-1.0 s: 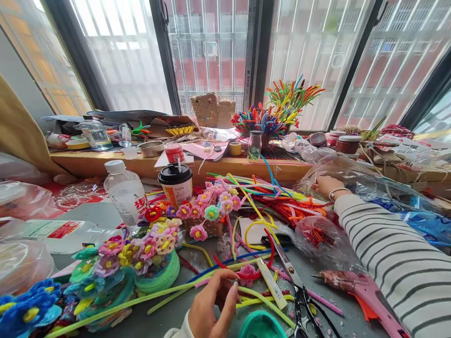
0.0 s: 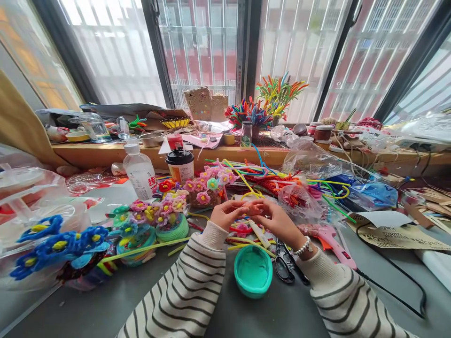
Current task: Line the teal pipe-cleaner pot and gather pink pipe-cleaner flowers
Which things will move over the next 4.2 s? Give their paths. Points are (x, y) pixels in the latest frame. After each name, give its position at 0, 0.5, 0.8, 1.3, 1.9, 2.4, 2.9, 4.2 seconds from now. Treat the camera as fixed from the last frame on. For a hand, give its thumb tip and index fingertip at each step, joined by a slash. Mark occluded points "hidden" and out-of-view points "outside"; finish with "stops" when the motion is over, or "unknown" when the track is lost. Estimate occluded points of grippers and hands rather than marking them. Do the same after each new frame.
orange clay piece: (248, 206) (246, 216) (242, 221) (248, 220) (248, 216) (245, 225) (251, 201) (247, 216)
left hand: (250, 210)/(249, 207) (241, 216)/(247, 211) (237, 216)/(244, 215) (251, 216)/(250, 215) (247, 216)/(250, 218) (245, 214)/(243, 219) (245, 209)/(244, 206) (247, 215)/(248, 212)
right hand: (251, 220)/(249, 209) (251, 217)/(248, 216) (250, 219)/(248, 224) (253, 211)/(255, 221) (251, 220)/(254, 224) (248, 222)/(249, 228) (262, 204)/(261, 212) (252, 213)/(249, 216)

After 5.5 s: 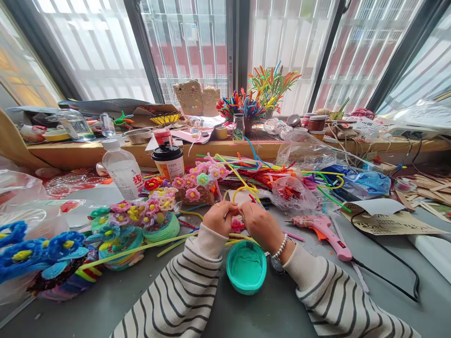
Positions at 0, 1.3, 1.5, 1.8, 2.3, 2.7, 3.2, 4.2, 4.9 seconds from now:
left hand: (233, 210)/(239, 211) (234, 212)/(240, 214) (236, 211)/(242, 214) (235, 208)/(239, 209) (242, 206)/(239, 213) (234, 203)/(228, 210) (237, 203)/(235, 204) (240, 208)/(238, 208) (240, 210)/(239, 203)
right hand: (241, 211)/(240, 217) (242, 215)/(242, 222) (243, 212)/(247, 222) (244, 206)/(248, 216) (240, 209)/(248, 218) (244, 208)/(253, 220) (253, 197)/(248, 195) (242, 214)/(242, 221) (245, 211)/(246, 219)

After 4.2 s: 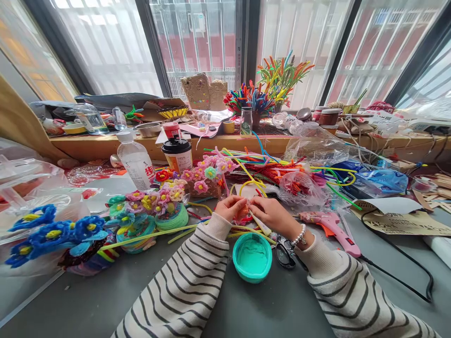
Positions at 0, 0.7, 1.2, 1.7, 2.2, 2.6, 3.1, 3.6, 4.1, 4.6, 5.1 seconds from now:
orange clay piece: (243, 211) (246, 206) (249, 211) (248, 212) (248, 212) (246, 208) (246, 207) (239, 199) (246, 204) stops
left hand: (247, 201)/(245, 201) (247, 203)/(246, 196) (247, 206)/(250, 201) (246, 204)/(247, 205) (245, 206)/(247, 208) (244, 203)/(245, 204) (243, 203)/(245, 198) (231, 199)/(231, 185) (238, 205)/(243, 200) (235, 205)/(237, 201) (238, 208)/(241, 204)
right hand: (248, 206)/(249, 213) (251, 204)/(252, 211) (250, 206)/(252, 210) (250, 206)/(252, 210) (249, 209)/(253, 213) (249, 204)/(253, 209) (248, 204)/(250, 210) (246, 208)/(248, 200) (254, 211)/(249, 202) (246, 208)/(251, 212) (252, 211)/(250, 214)

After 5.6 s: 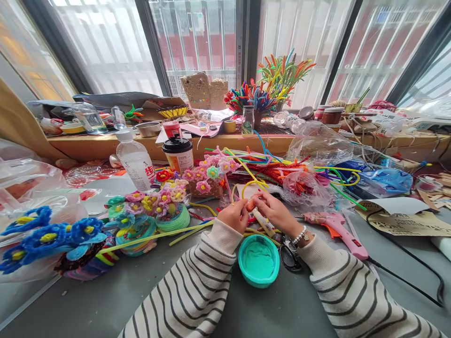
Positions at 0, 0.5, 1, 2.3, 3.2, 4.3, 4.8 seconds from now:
right hand: (254, 199)/(251, 202) (254, 200)/(253, 204) (254, 200)/(253, 205) (253, 199)/(252, 206) (249, 206)/(250, 209) (250, 209)/(254, 198) (253, 206)/(253, 201)

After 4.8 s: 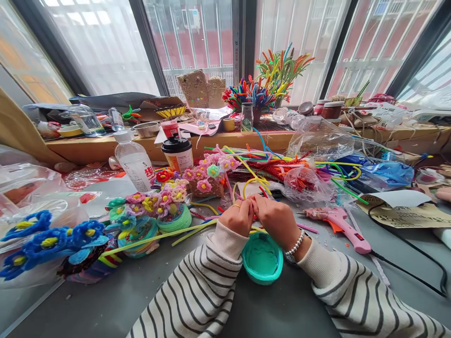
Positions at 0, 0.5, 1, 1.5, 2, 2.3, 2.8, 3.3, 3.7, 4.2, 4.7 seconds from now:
left hand: (250, 205)/(249, 204) (250, 204)/(250, 201) (248, 202)/(247, 199) (247, 202)/(247, 201) (246, 200)/(246, 201) (247, 203)/(248, 201) (249, 204)/(248, 196) (239, 201)/(245, 201) (242, 198)/(237, 198) (251, 203)/(249, 201) (253, 207)/(247, 203)
right hand: (253, 204)/(253, 199) (258, 200)/(261, 205) (254, 204)/(257, 208) (254, 203)/(257, 208) (255, 201)/(256, 210) (255, 204)/(258, 208) (254, 205)/(257, 208) (252, 204)/(256, 215) (256, 193)/(256, 202) (265, 190)/(261, 198) (261, 193)/(260, 203)

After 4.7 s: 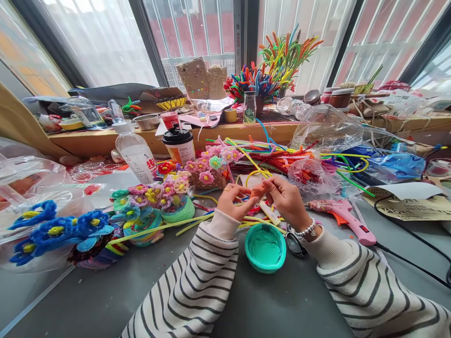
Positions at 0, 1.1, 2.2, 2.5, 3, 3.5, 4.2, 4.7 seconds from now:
orange clay piece: (259, 192) (244, 186) (258, 199) (255, 201) (256, 196) (260, 204) (258, 204) (272, 198)
left hand: (257, 198)/(251, 194) (249, 190)/(244, 188) (264, 206)/(257, 202) (263, 204)/(253, 187) (264, 199)/(265, 202) (267, 209)/(266, 209) (268, 207)/(266, 217) (270, 233)/(264, 220)
right hand: (265, 183)/(264, 194) (362, 178)/(367, 179) (269, 194)/(266, 191) (260, 198)/(263, 199) (262, 194)/(264, 197) (260, 203)/(262, 204) (257, 198)/(253, 194) (268, 189)/(267, 191)

